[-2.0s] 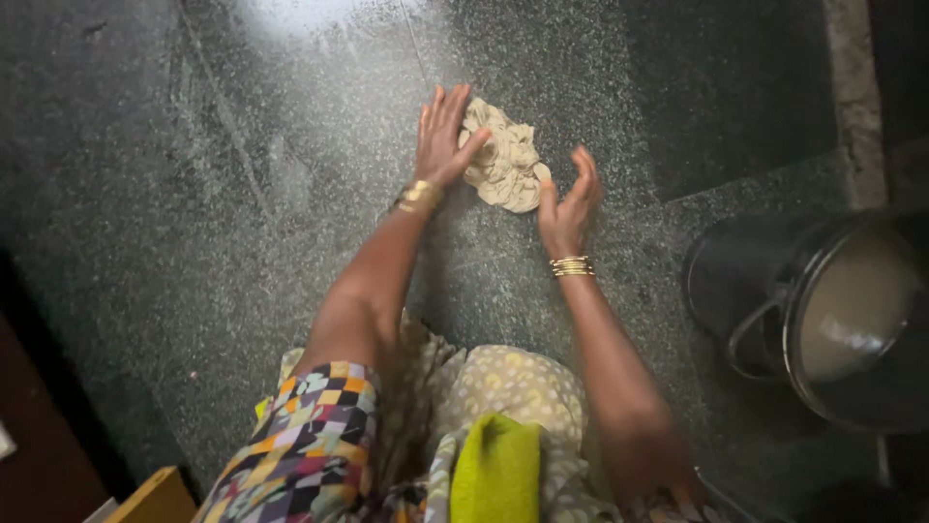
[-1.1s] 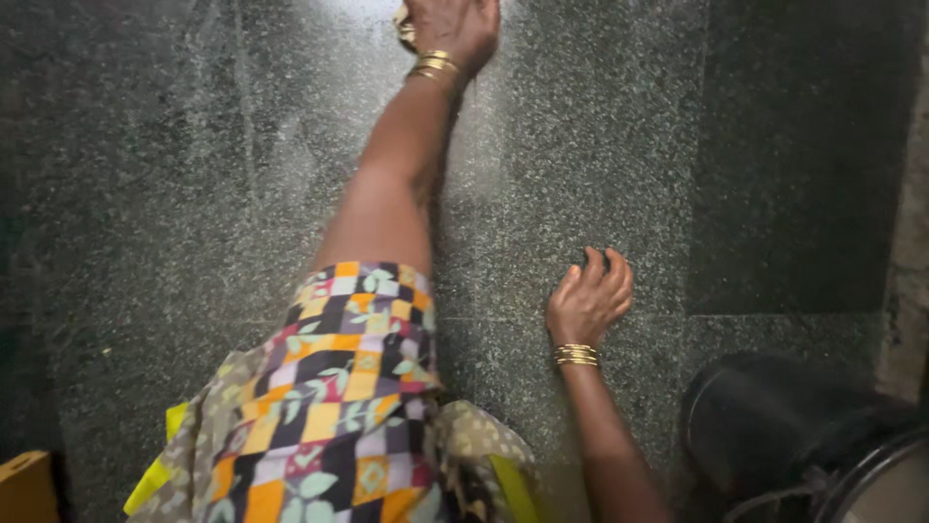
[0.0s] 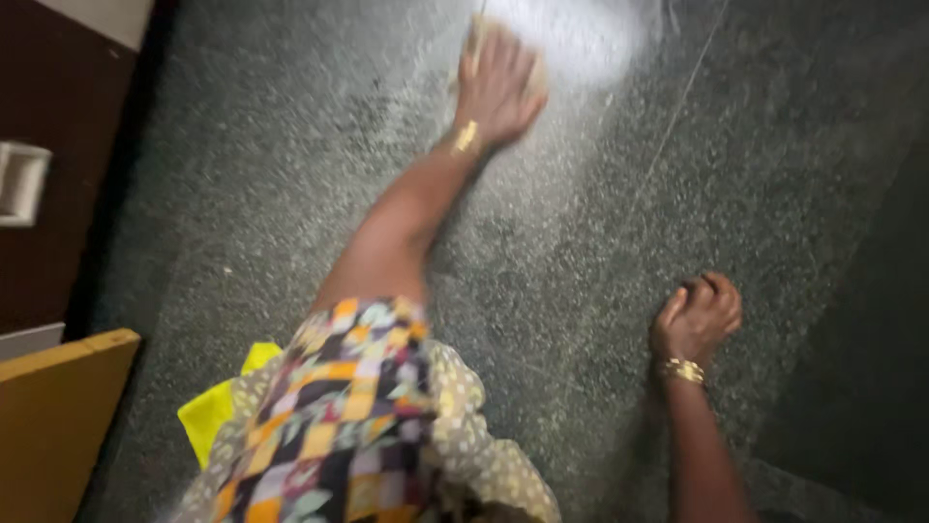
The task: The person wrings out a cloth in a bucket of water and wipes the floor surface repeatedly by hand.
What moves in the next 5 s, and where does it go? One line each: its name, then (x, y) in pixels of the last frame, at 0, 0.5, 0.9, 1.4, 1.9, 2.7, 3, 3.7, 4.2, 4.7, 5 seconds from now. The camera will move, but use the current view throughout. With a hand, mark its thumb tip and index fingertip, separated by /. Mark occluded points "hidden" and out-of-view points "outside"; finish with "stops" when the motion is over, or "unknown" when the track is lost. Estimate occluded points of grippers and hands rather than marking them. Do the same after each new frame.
beige cleaning cloth: (501, 65) (443, 179) (512, 25) (521, 187) outside (589, 192) outside (781, 37) (761, 49) (602, 15) (544, 10)
left hand: (540, 94)/(528, 55) (480, 224)/(473, 185) (563, 45)/(546, 10) (559, 217)/(549, 176) outside (629, 238)/(632, 190) (785, 30)/outside (840, 76)/(848, 16) (810, 80)/(816, 25) (646, 32)/outside (590, 17)/outside
right hand: (676, 289)/(687, 281) (699, 272)/(709, 267) (692, 291)/(702, 282) (696, 276)/(707, 266) (694, 290)/(706, 277) (710, 206)/(731, 195) (712, 210)/(730, 200) (701, 216)/(714, 207) (706, 242)/(724, 235) (681, 251)/(697, 244) (676, 253)/(691, 246)

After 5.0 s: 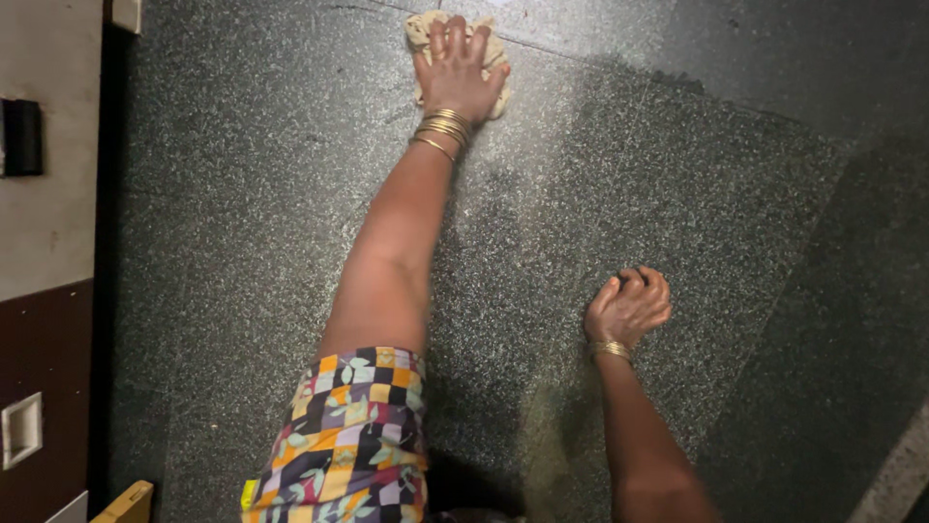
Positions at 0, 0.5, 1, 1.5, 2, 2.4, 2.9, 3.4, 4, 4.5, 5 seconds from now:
beige cleaning cloth: (456, 62) (423, 75) (393, 140) (374, 217) (375, 281) (405, 193) (561, 251) (419, 244) (520, 276) (391, 208) (460, 335)
left hand: (501, 67)/(481, 26) (471, 76)/(442, 37) (439, 143)/(407, 108) (419, 219)/(386, 189) (416, 282)/(385, 255) (448, 181)/(409, 158) (596, 281)/(591, 243) (447, 251)/(413, 222) (545, 298)/(532, 270) (422, 202)/(382, 190) (478, 354)/(476, 316)
right hand: (612, 281)/(625, 272) (611, 289)/(621, 281) (599, 302)/(609, 293) (592, 316)/(602, 308) (594, 313)/(604, 308) (581, 312)/(593, 305) (577, 311)/(590, 303) (577, 290)/(587, 282) (580, 289)/(589, 284) (579, 288)/(588, 281) (592, 285)/(599, 281)

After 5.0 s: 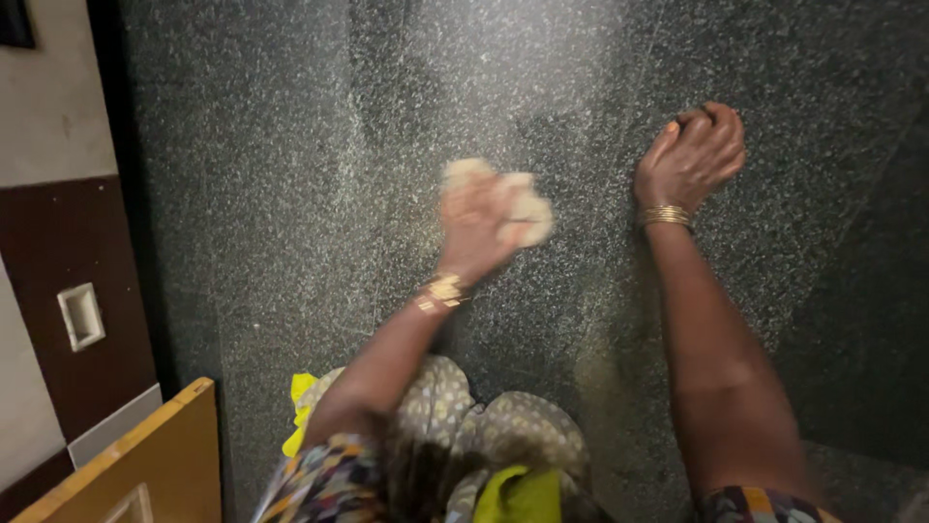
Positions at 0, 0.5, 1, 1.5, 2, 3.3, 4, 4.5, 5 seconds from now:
beige cleaning cloth: (496, 203) (394, 123) (473, 115) (527, 256) (517, 128) (542, 274) (614, 179) (513, 277) (500, 203)
left hand: (519, 224)/(515, 181) (420, 122)/(385, 98) (506, 117)/(470, 85) (548, 283)/(548, 243) (550, 137)/(530, 93) (559, 304)/(564, 258) (643, 203)/(638, 152) (533, 300)/(531, 259) (531, 216)/(508, 175)
right hand: (672, 131)/(685, 124) (671, 130)/(682, 120) (679, 136)/(692, 124) (689, 137)/(703, 127) (707, 121)/(734, 101) (730, 131)/(752, 101) (686, 279)/(704, 256) (694, 280)/(708, 259) (700, 282)/(715, 260)

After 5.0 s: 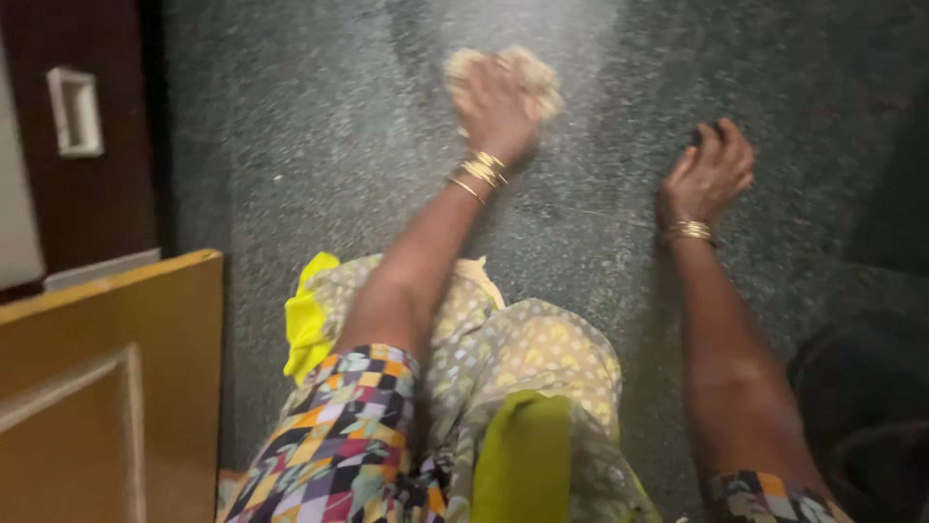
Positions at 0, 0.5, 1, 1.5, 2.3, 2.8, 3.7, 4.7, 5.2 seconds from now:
beige cleaning cloth: (502, 84) (440, 151) outside (552, 165) (596, 198) (635, 122) (667, 99) (791, 181) (879, 201)
left hand: (531, 97)/(510, 55) (470, 169)/(456, 131) (502, 9)/outside (581, 198)/(578, 146) (610, 245)/(630, 189) (648, 161)/(677, 106) (691, 147)/(711, 91) (709, 178)/(730, 116) (702, 248)/(745, 142)
right hand: (689, 153)/(703, 127) (695, 157)/(707, 134) (695, 156)/(710, 134) (688, 136)/(703, 111) (691, 134)/(715, 105) (712, 114)/(728, 99) (714, 134)/(721, 124) (754, 166)/(814, 136) (884, 187)/outside

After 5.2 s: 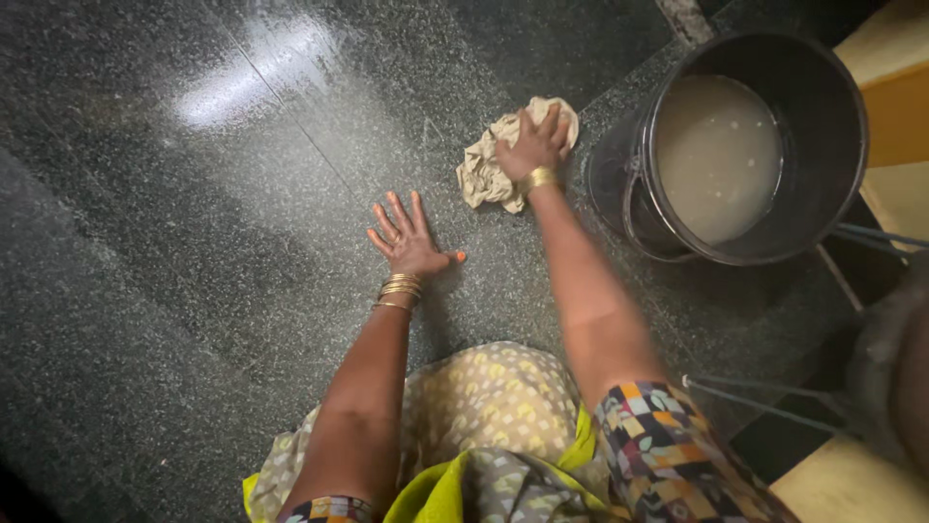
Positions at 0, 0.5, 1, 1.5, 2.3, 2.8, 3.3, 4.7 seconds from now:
beige cleaning cloth: (514, 151) (481, 168) (482, 166) (478, 163) (477, 159) (474, 154) (471, 155) (572, 66)
left hand: (464, 259)/(408, 192) (467, 248)/(408, 185) (465, 248)/(408, 182) (461, 246)/(407, 179) (460, 244)/(405, 176) (460, 239)/(406, 171) (453, 237)/(400, 171) (515, 149)/(486, 99)
right hand: (499, 145)/(524, 107) (459, 174)/(466, 135) (461, 173)/(471, 136) (455, 167)/(465, 137) (453, 165)/(465, 133) (452, 161)/(462, 128) (448, 163)/(457, 130) (583, 61)/(606, 14)

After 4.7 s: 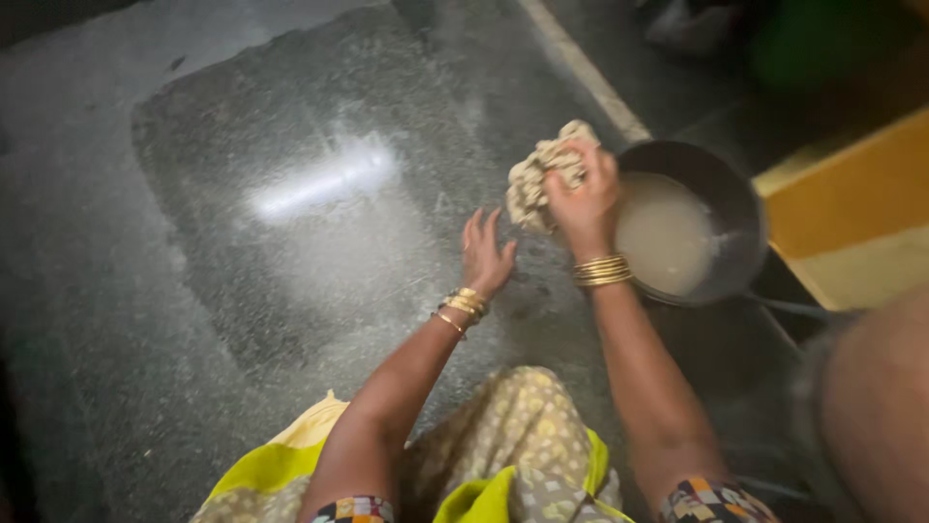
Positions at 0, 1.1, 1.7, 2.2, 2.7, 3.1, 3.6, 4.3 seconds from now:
beige cleaning cloth: (550, 177) (575, 305) (531, 372) (524, 393) hidden hidden hidden (499, 354)
black plastic bucket: (679, 224) (566, 284) (492, 316) stops
left hand: (515, 244)/(495, 208) (543, 332)/(519, 312) (495, 450)/(498, 412) (530, 375)/(519, 356) (496, 376)/(493, 362) (487, 360)/(476, 353) (485, 374)/(473, 366) (474, 343)/(464, 331)
right hand: (557, 175)/(569, 150) (561, 342)/(559, 331) (545, 407)/(536, 391) (548, 393)/(553, 377) (522, 395)/(524, 382) (510, 398)/(517, 385) (496, 398)/(499, 379) (497, 341)/(499, 326)

